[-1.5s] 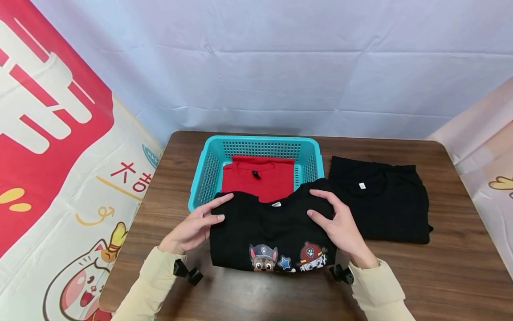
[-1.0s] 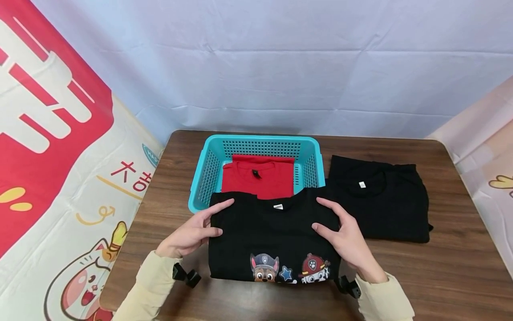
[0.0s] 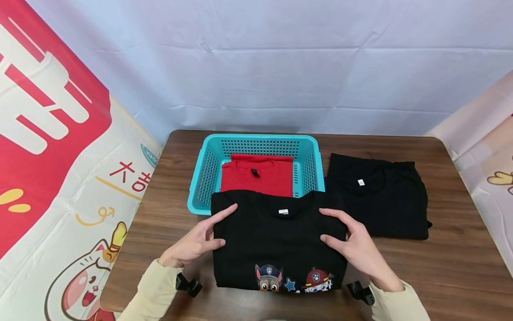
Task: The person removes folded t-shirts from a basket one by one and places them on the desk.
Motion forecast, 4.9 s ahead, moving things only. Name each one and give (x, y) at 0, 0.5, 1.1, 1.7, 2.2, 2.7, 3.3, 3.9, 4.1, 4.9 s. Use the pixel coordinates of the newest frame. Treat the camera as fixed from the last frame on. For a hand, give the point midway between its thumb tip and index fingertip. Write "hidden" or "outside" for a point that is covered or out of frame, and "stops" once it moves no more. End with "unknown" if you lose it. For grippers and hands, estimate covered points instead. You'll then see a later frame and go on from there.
black t-shirt with cartoon dog print: (279, 241) (277, 250) (276, 256) (275, 271) (274, 269) (273, 267) (271, 261) (270, 258) stops
left hand: (237, 224) (234, 232) (233, 237) (237, 250) (238, 245) (238, 241) (235, 232) (234, 229) (232, 228) (224, 226)
right hand: (325, 222) (325, 227) (321, 243) (319, 253) (316, 251) (317, 250) (314, 240) (313, 235) stops

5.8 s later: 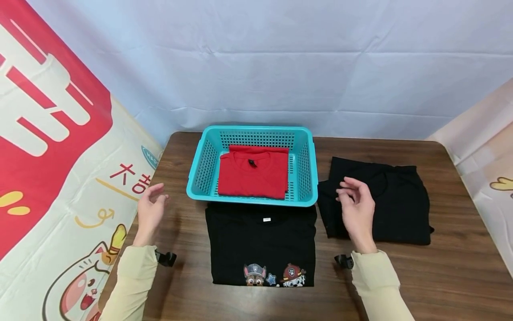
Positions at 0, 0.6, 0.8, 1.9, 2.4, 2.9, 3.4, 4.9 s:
red folded t-shirt: (253, 173) (253, 173) (253, 173) (254, 174) (253, 175) (253, 178) (254, 179) (269, 184)
left hand: (171, 190) (219, 170) (229, 173) (236, 175) (238, 174) (234, 169) (236, 170) (248, 171)
right hand: (345, 184) (288, 177) (286, 175) (281, 175) (282, 176) (281, 176) (280, 173) (297, 172)

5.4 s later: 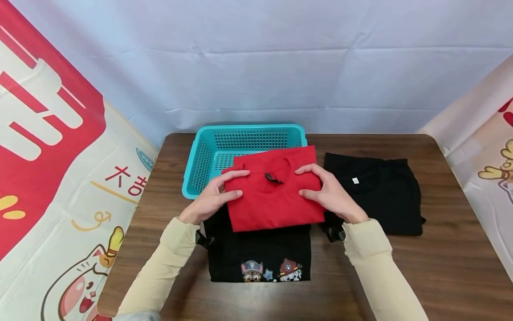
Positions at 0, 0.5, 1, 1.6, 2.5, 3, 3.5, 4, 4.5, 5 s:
red folded t-shirt: (274, 190) (294, 201) (310, 208) (335, 229) (357, 251) (365, 261) (371, 273) (375, 285) stops
left hand: (251, 182) (268, 201) (283, 218) (305, 242) (325, 255) (337, 263) (343, 270) (345, 277) stops
right hand: (303, 182) (323, 195) (342, 207) (367, 226) (389, 242) (396, 253) (400, 264) (408, 275) (409, 273) (412, 275)

